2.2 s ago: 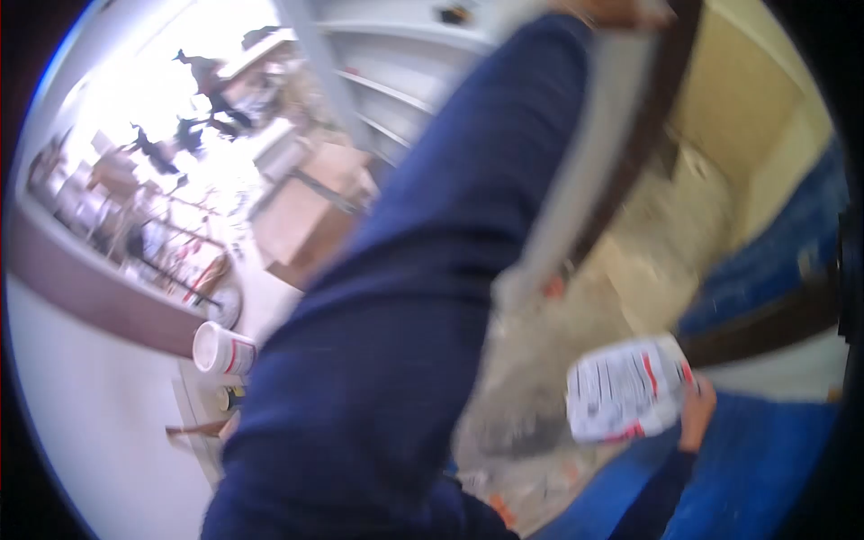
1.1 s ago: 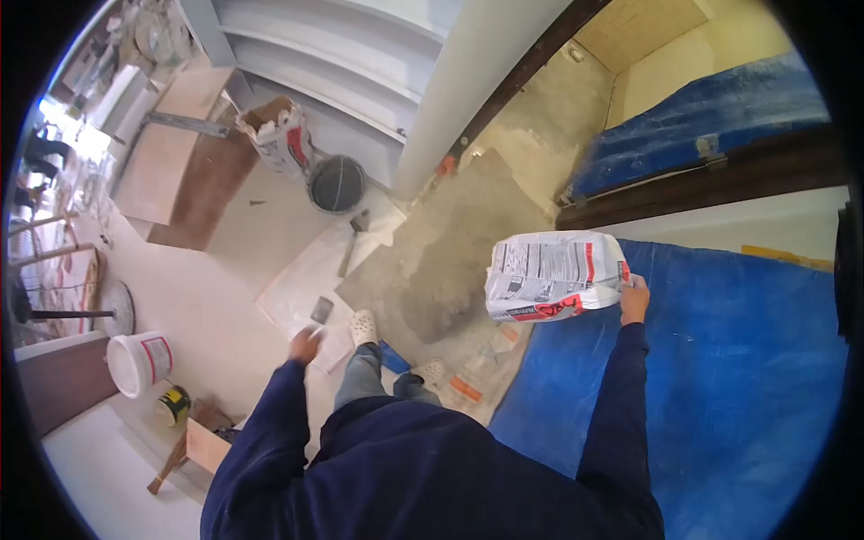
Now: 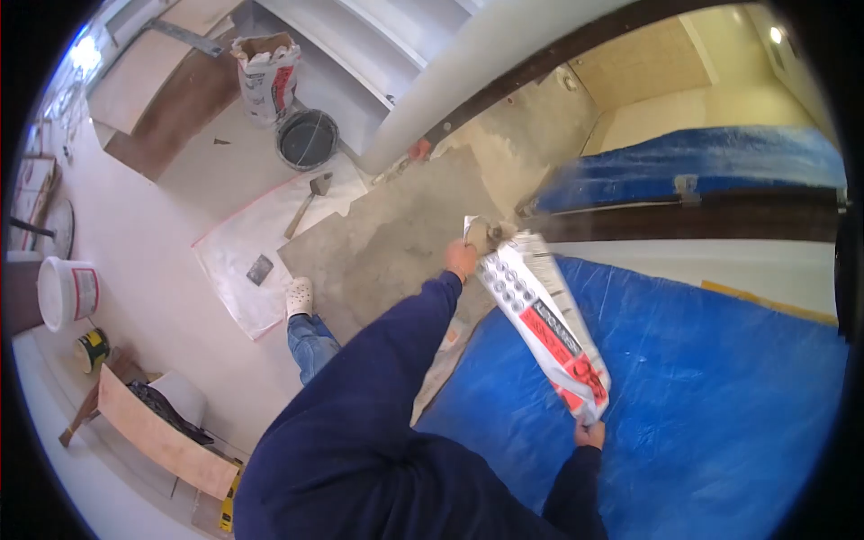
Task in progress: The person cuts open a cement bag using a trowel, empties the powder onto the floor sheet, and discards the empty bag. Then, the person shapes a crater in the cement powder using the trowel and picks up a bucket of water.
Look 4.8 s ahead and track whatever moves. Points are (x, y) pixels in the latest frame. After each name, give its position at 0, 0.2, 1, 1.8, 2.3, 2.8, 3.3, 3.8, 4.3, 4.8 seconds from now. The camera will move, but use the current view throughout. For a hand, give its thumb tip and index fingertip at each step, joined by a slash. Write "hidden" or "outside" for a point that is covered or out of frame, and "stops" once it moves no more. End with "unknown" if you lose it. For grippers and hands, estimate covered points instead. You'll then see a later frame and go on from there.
white and red tile adhesive bag: (543, 319) (505, 325) (520, 267) (543, 289) (587, 323) (556, 367) (531, 328) (429, 257) (293, 210) (135, 171)
left hand: (472, 245)/(471, 247) (453, 240)/(448, 242) (264, 353)/(245, 350) (296, 334)/(286, 325) (409, 307)/(412, 316) (461, 305)/(457, 296) (452, 300)/(463, 281) (459, 313)/(475, 294) (354, 328)/(358, 271) (87, 207)/(113, 200)
right hand: (585, 415)/(585, 413) (532, 409)/(536, 413) (581, 274)/(581, 270) (625, 301)/(628, 292) (668, 391)/(670, 381) (615, 435)/(618, 431) (588, 367)/(592, 365) (491, 277)/(476, 271) (365, 208)/(367, 197) (199, 140)/(200, 127)

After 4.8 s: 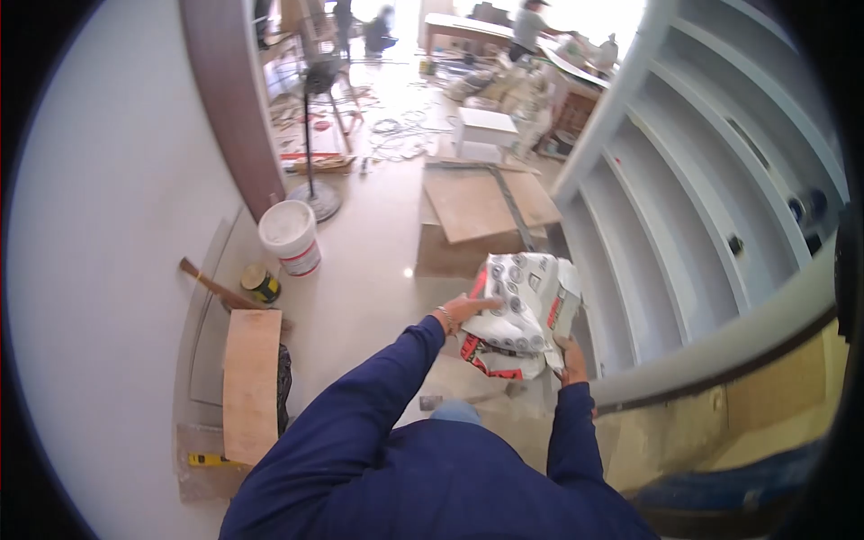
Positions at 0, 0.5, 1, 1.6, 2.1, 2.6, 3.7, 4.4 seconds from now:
white and red tile adhesive bag: (520, 313) (475, 229) (433, 141) (438, 110) (475, 89) (476, 75) (490, 85) (505, 73)
left hand: (499, 302)/(493, 307) (450, 227)/(441, 222) (440, 145)/(413, 147) (438, 129)/(437, 134) (476, 75)/(474, 79) (482, 64)/(486, 73) (463, 65)/(458, 69) (458, 60)/(452, 61)
right hand: (556, 335)/(554, 326) (488, 253)/(493, 249) (446, 151)/(447, 154) (418, 111)/(441, 102) (480, 95)/(482, 98) (481, 77)/(481, 78) (494, 83)/(496, 86) (506, 71)/(509, 74)

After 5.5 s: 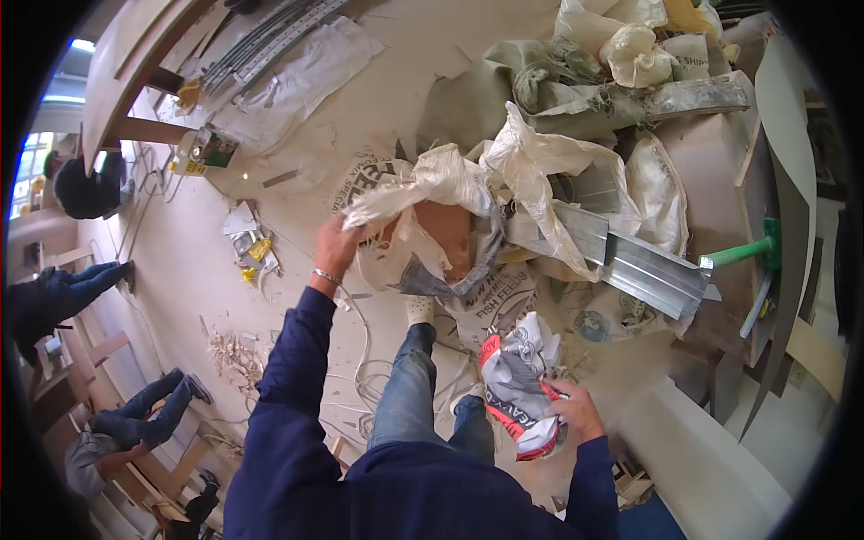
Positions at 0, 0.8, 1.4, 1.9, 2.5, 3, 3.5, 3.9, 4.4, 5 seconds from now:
white and red tile adhesive bag: (521, 385) (415, 278) (422, 258) (428, 242) (469, 288) (586, 411) (562, 491) (568, 481) (575, 481) (675, 381)
white woven sack with red logo: (412, 216) (376, 200) (357, 223) (374, 213) (389, 241) (435, 242) (457, 269) (475, 278) stops
white woven sack with green and blue print: (607, 317) (607, 317) (607, 317) (607, 317) (607, 317) (607, 317) (607, 317) (607, 317) (617, 305) (627, 290)
left hand: (359, 224)/(354, 222) (303, 265)/(305, 255) (352, 303)/(349, 285) (294, 261)/(293, 252) (317, 267)/(319, 264) (495, 256)/(480, 246) (543, 304)/(539, 278) (636, 336)/(646, 329) (611, 342)/(606, 339) (617, 350)/(616, 349)
right hand: (552, 410)/(548, 384) (431, 283)/(421, 268) (387, 242)/(389, 227) (378, 250)/(381, 237) (474, 315)/(478, 308) (584, 436)/(590, 422) (565, 500)/(570, 493) (565, 492)/(569, 485) (576, 491)/(577, 485) (692, 400)/(689, 389)

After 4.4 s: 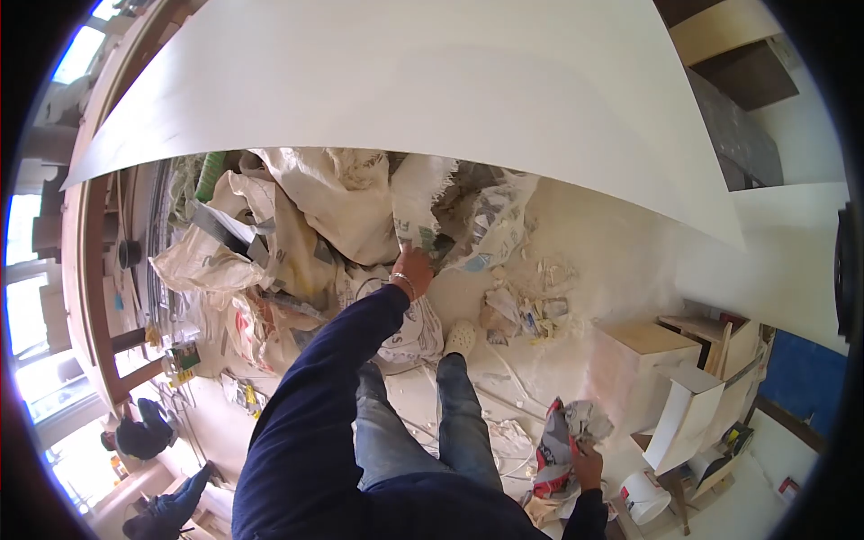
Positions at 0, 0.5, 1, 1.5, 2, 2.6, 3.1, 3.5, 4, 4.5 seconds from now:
white and red tile adhesive bag: (564, 443) (504, 248) (448, 218) (455, 220) (458, 206) (482, 202) (482, 202) (482, 202) hidden hidden
white woven sack with green and blue print: (462, 213) (440, 194) (461, 206) (473, 199) (458, 224) (479, 208) stops
left hand: (424, 273)/(421, 274) (419, 280)/(421, 279) (430, 286)/(435, 282) (430, 287)/(440, 283) (422, 279)/(429, 278) (353, 383)/(348, 364) (330, 408)/(329, 389) (403, 436)/(405, 406) (574, 487)/(584, 466) (647, 513)/(654, 500)
right hand: (574, 454)/(580, 442) (546, 252)/(533, 237) (464, 190)/(458, 195) (476, 205)/(481, 209) (443, 229)/(442, 216) (598, 380)/(601, 375) (418, 519)/(418, 516) (485, 531)/(492, 528) (485, 534)/(483, 532) (608, 538)/(608, 534)

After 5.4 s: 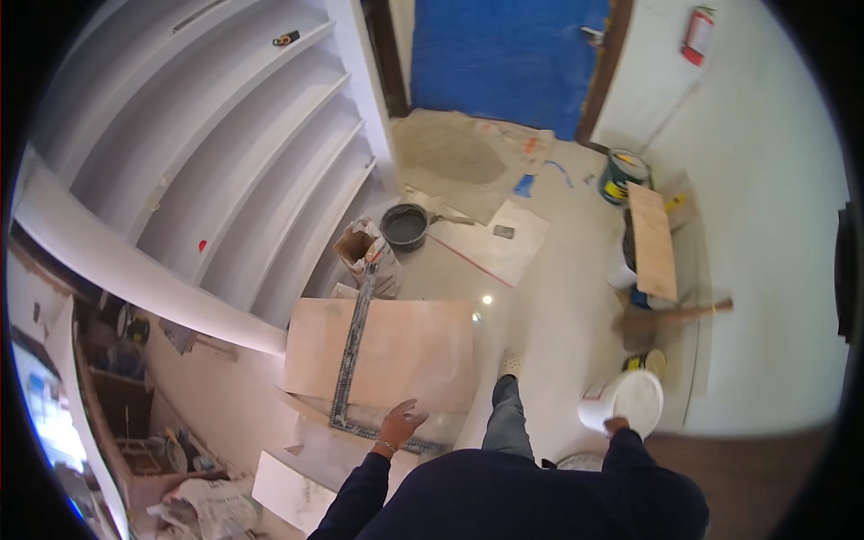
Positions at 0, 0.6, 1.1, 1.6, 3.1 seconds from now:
left hand: (427, 416)/(416, 402) (611, 70)/(608, 61) (456, 150)/(443, 149) (455, 237)/(454, 244) (412, 232)/(410, 234)
right hand: (604, 433)/(606, 428) (589, 256)/(586, 259) (644, 312)/(647, 313) (593, 159)/(594, 164) (409, 236)/(410, 240)

